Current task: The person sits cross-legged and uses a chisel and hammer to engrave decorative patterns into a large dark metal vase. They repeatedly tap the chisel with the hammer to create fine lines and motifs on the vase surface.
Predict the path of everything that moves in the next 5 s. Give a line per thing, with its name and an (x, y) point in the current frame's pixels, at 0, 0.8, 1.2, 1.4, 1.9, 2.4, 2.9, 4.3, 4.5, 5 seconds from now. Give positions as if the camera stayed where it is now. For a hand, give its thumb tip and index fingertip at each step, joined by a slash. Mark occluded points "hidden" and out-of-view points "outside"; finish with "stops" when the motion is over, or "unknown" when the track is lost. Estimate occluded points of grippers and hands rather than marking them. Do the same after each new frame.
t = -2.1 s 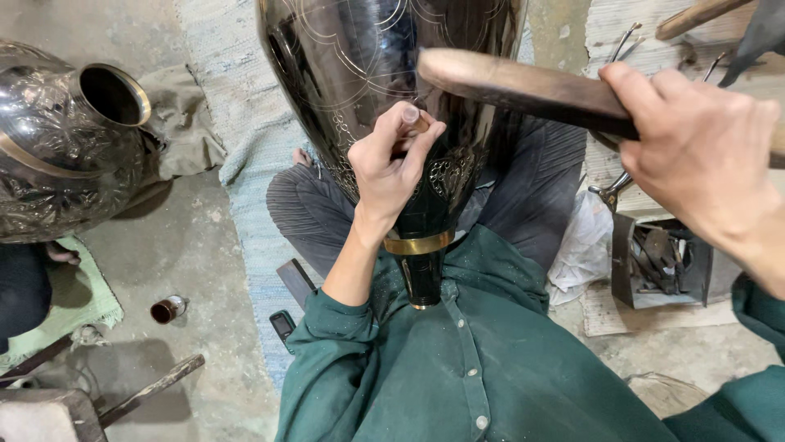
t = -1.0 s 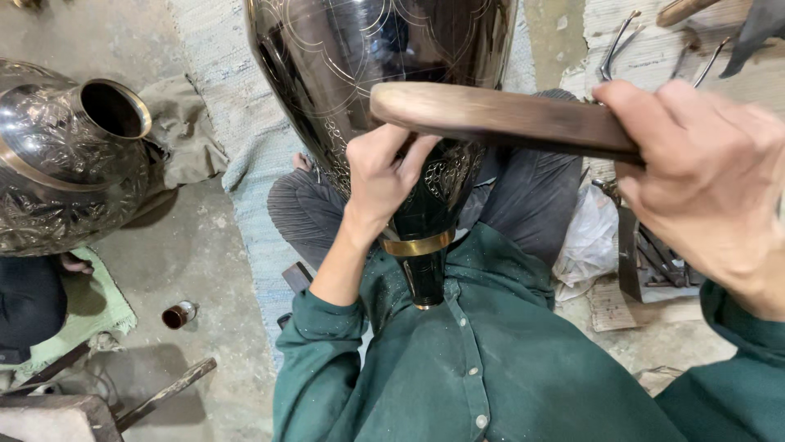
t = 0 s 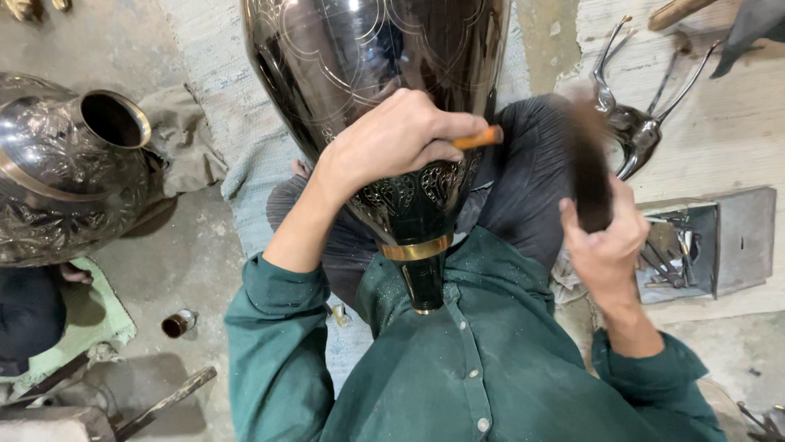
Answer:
orange-handled engraving chisel: (472, 140) (435, 120) (411, 117) (392, 117) (412, 125) (396, 131) (383, 137) (418, 123) (422, 130) (406, 137)
flat wooden mallet stick: (591, 178) (584, 149) (582, 102) (543, 86) (559, 120) (434, 130) (488, 98) (552, 122) (662, 96) (527, 118)
left hand: (465, 153)/(487, 121) (434, 137)/(454, 90) (422, 127)/(418, 93) (412, 123)/(396, 94) (421, 138)/(423, 100) (378, 154)/(366, 153) (400, 140)/(388, 136) (425, 144)/(427, 102) (430, 147)/(437, 109) (418, 144)/(407, 123)
right hand: (564, 196)/(596, 170) (554, 177)/(576, 160) (596, 126)/(606, 72) (618, 137)/(595, 80) (608, 140)/(592, 117) (531, 83)/(473, 57) (584, 117)/(541, 60) (584, 151)/(582, 120) (583, 150)/(598, 112) (585, 133)/(570, 83)

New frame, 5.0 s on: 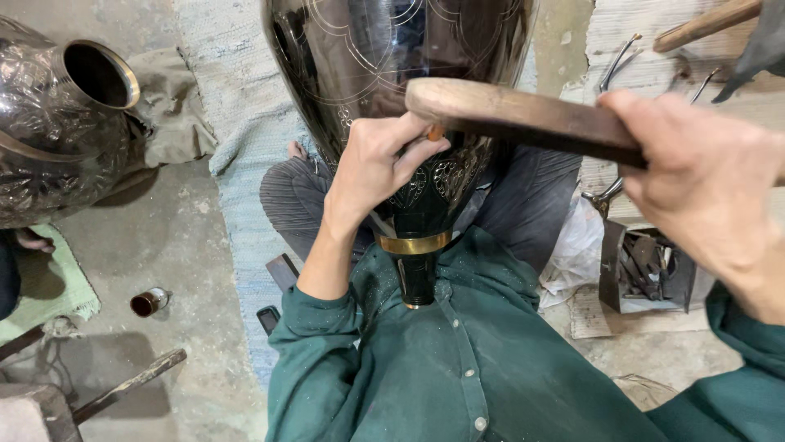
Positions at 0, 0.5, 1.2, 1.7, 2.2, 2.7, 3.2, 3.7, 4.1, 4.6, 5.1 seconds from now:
orange-handled engraving chisel: (434, 133) hidden hidden (414, 126) (462, 119) (479, 131) (476, 136) (441, 73) (431, 63) (472, 71) (491, 106)
flat wooden mallet stick: (564, 126) (512, 158) (552, 135) (582, 99) (634, 126) (571, 160) (638, 164) (569, 138) (586, 99) (596, 91) (614, 165)
left hand: (444, 142)/(438, 119) (420, 158)/(409, 142) (430, 145)/(416, 137) (437, 132)/(423, 110) (465, 140)/(474, 97) (479, 149)/(503, 106) (472, 155)/(493, 115) (451, 90)/(442, 37) (448, 80)/(433, 27) (472, 94)/(489, 35) (475, 118)/(518, 82)
right hand: (620, 148)/(616, 96) (608, 133)/(573, 89) (641, 166)/(617, 105) (630, 139)/(647, 83) (638, 176)/(645, 130) (585, 185)/(618, 149) (586, 187)/(599, 176) (566, 184)/(587, 143) (617, 146)/(628, 86) (643, 143)/(660, 70) (561, 193)/(601, 159)

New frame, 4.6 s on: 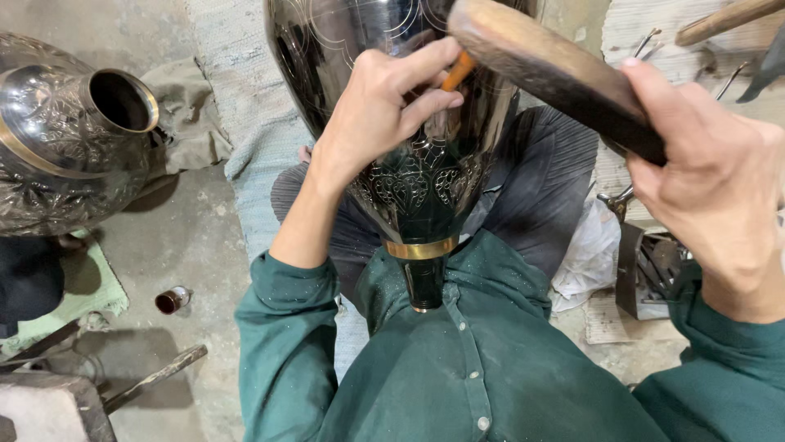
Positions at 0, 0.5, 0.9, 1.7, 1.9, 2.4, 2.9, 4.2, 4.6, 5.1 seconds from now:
orange-handled engraving chisel: (455, 74) (480, 108) (481, 84) (469, 80) (436, 67) (405, 72) (428, 63) (458, 88) (479, 121) (485, 97)
flat wooden mallet stick: (583, 88) (617, 163) (547, 158) (610, 109) (589, 69) (583, 57) (625, 58) (632, 110) (630, 160) (542, 168)
left hand: (459, 96)/(469, 36) (464, 121)/(505, 82) (468, 107)/(504, 54) (466, 101)/(489, 50) (447, 88)/(445, 32) (427, 84)/(405, 42) (441, 84)/(430, 37) (461, 116)/(473, 63) (465, 138)/(500, 102) (468, 118)/(504, 73)
right hand: (637, 140)/(645, 64) (563, 193)/(602, 157) (549, 202)/(575, 153) (620, 148)/(651, 91) (660, 136)/(642, 57) (638, 113)/(620, 18) (635, 96)/(660, 24) (616, 145)/(636, 83) (576, 195)/(613, 159) (547, 215)/(570, 168)

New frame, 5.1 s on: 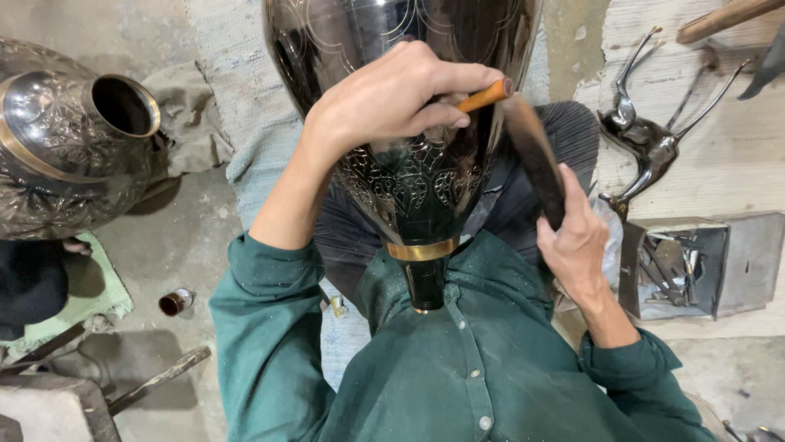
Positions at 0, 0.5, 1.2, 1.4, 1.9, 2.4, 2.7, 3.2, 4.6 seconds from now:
orange-handled engraving chisel: (480, 99) (479, 125) (430, 84) (411, 93) (422, 75) (421, 73) (442, 85) (474, 118) (448, 113)
flat wooden mallet stick: (541, 169) (577, 173) (564, 80) (541, 78) (589, 53) (583, 78) (576, 105) (629, 132) (599, 111)
left hand: (464, 121)/(498, 75) (466, 142)/(496, 114) (438, 103)/(435, 55) (426, 103)/(409, 64) (435, 95)/(426, 43) (436, 92)/(426, 51) (447, 110)/(453, 61) (461, 133)/(492, 99) (448, 134)/(460, 88)
right hand: (547, 216)/(568, 169) (557, 181)/(614, 144) (633, 131)/(616, 48) (629, 114)/(596, 28) (616, 108)/(622, 24) (651, 137)/(639, 57) (595, 152)/(604, 90) (587, 167)/(633, 130) (611, 151)/(632, 101)

